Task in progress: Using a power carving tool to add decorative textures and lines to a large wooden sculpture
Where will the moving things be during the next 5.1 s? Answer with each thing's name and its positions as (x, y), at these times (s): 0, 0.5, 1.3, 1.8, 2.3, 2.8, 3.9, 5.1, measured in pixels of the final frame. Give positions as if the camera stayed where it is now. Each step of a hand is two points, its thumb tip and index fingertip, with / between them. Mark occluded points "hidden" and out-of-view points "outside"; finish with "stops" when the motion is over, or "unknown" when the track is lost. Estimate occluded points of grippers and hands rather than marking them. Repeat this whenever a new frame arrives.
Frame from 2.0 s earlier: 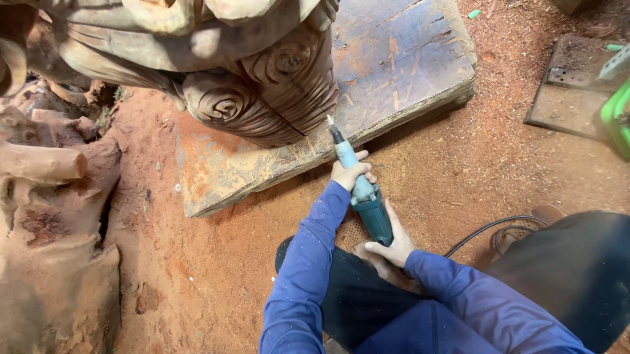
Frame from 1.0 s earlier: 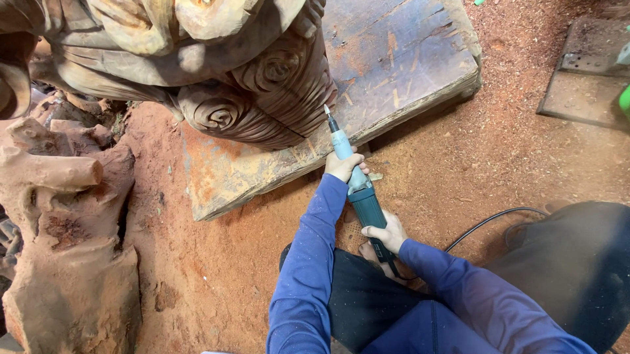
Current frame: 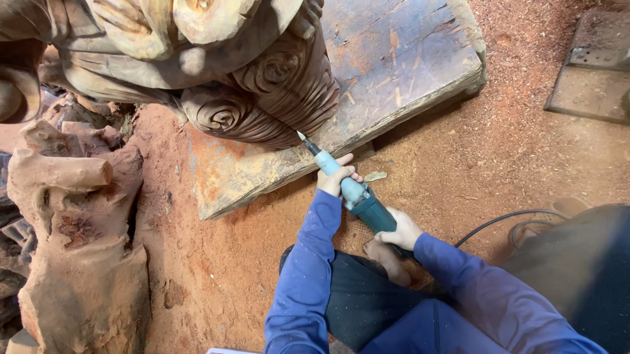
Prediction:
teal corded die grinder: (358, 199) (399, 191) (393, 161) (394, 158) (394, 161) (393, 165) (392, 173) (384, 185)
left hand: (355, 170)/(352, 155) (395, 141)/(396, 137) (385, 123)/(383, 127) (388, 123)/(388, 130) (388, 126)/(390, 132) (390, 128)/(388, 131) (389, 134)/(390, 137) (374, 149)/(371, 141)
right hand: (373, 236)/(377, 217) (421, 263)/(417, 189) (411, 216)/(407, 160) (413, 217)/(407, 156) (407, 220)/(402, 157) (411, 222)/(410, 159) (407, 226)/(408, 163) (407, 237)/(404, 179)

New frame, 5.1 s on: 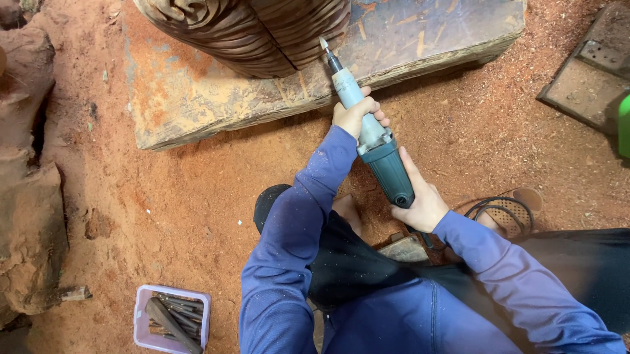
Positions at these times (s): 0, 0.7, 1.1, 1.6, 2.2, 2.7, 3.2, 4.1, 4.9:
teal corded die grinder: (378, 149) (369, 172) (411, 150) (375, 143) (357, 142) (354, 142) (350, 141) stops
left hand: (379, 105)/(373, 94) (367, 127)/(371, 114) (384, 120)/(384, 123) (388, 97)/(385, 104) (373, 109)/(369, 111) (370, 111)/(370, 113) (369, 114)/(363, 109) (370, 117)/(363, 105) (365, 113)/(359, 107)
right hand: (390, 209)/(402, 147) (377, 233)/(377, 186) (410, 240)/(394, 217) (360, 213)/(367, 200) (345, 205)/(353, 189) (343, 201)/(353, 182) (346, 196)/(355, 171) (343, 199)/(354, 171) (340, 197)/(349, 175)

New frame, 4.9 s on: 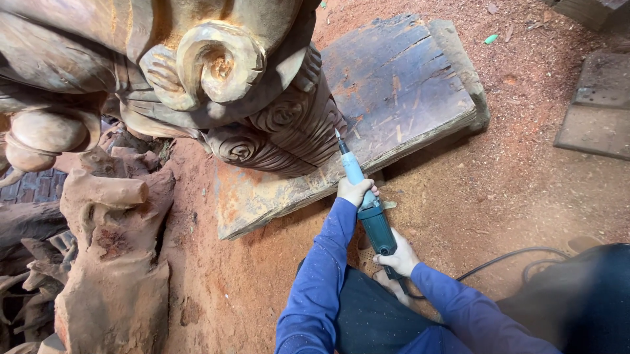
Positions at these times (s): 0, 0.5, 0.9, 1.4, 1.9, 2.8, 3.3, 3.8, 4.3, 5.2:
teal corded die grinder: (370, 209) (370, 210) (370, 212) (383, 205) (383, 204) (380, 207) (379, 207) stops
left hand: (377, 184)/(373, 180) (376, 186)/(371, 178) (374, 188)/(371, 178) (392, 180)/(389, 180) (387, 176)/(385, 178) (383, 179)/(384, 182) (381, 181)/(382, 182) (382, 181)/(378, 180) stops
right hand: (372, 258)/(378, 237) (375, 258)/(381, 235) (377, 260)/(383, 233) (392, 264)/(393, 248) (391, 259)/(393, 242) (392, 256)/(396, 230) stops

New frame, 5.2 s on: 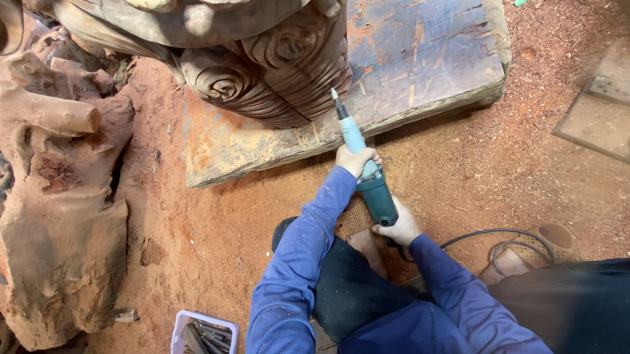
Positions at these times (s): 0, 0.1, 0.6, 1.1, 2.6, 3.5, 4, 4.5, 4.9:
right hand: (372, 227)/(381, 200) (367, 229)/(376, 206) (363, 232)/(369, 216) (362, 227)/(371, 207) (365, 225)/(376, 199) (371, 226)/(378, 205) (371, 224)/(380, 201) stops

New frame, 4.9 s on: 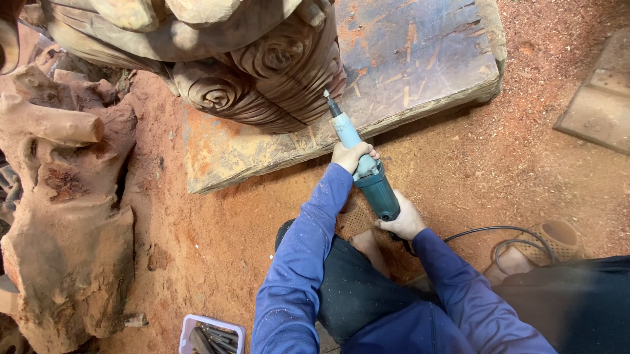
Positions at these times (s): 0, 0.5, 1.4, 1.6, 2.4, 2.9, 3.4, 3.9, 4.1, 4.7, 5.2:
teal corded die grinder: (368, 176) (369, 177) (380, 177) (385, 169) (385, 164) (382, 167) (380, 170) (380, 171) (378, 171) (379, 182) (382, 175)
left hand: (375, 148)/(377, 150) (376, 149)/(372, 148) (397, 150)/(392, 149) (400, 144)/(392, 145) (393, 134)/(392, 138) (391, 138)/(391, 140) (388, 141)/(389, 143) (384, 144)/(388, 145) (383, 145)/(387, 146) (387, 149)/(386, 146) (373, 140)/(373, 136)
right hand: (373, 224)/(381, 198) (376, 226)/(383, 199) (376, 237)/(381, 222) (386, 237)/(389, 225) (389, 228)/(394, 214) (387, 229)/(390, 214) (389, 223)/(395, 205) (386, 225)/(394, 199) (386, 224)/(394, 196) (382, 232)/(391, 203) (400, 223)/(406, 190)

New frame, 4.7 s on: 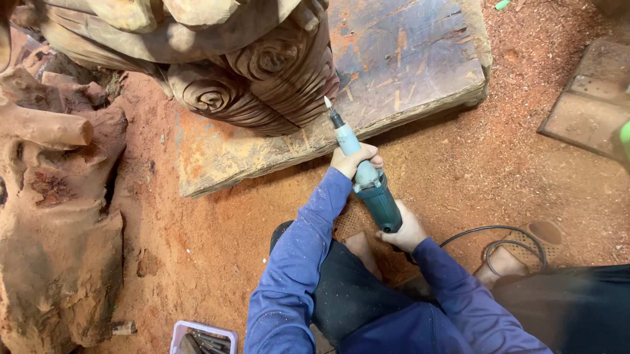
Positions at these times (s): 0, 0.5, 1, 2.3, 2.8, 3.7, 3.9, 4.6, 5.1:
teal corded die grinder: (371, 185) (373, 178) (373, 175) (373, 175) (367, 183) (376, 195) (382, 180) stops
left hand: (378, 151)/(377, 149) (365, 143)/(365, 140) (361, 141)/(364, 125) (370, 133)/(366, 124) (364, 140)/(363, 127) (367, 153)/(357, 136) (364, 138)/(361, 120) (366, 131)/(358, 118) (367, 130)/(357, 118)
right hand: (374, 234)/(382, 205) (391, 225)/(397, 192) (393, 222)/(400, 189) (385, 229)/(393, 198) (373, 237)/(385, 209) (391, 249)/(399, 214) (413, 237)/(419, 199) (411, 232)/(416, 197) (410, 232)/(417, 197)

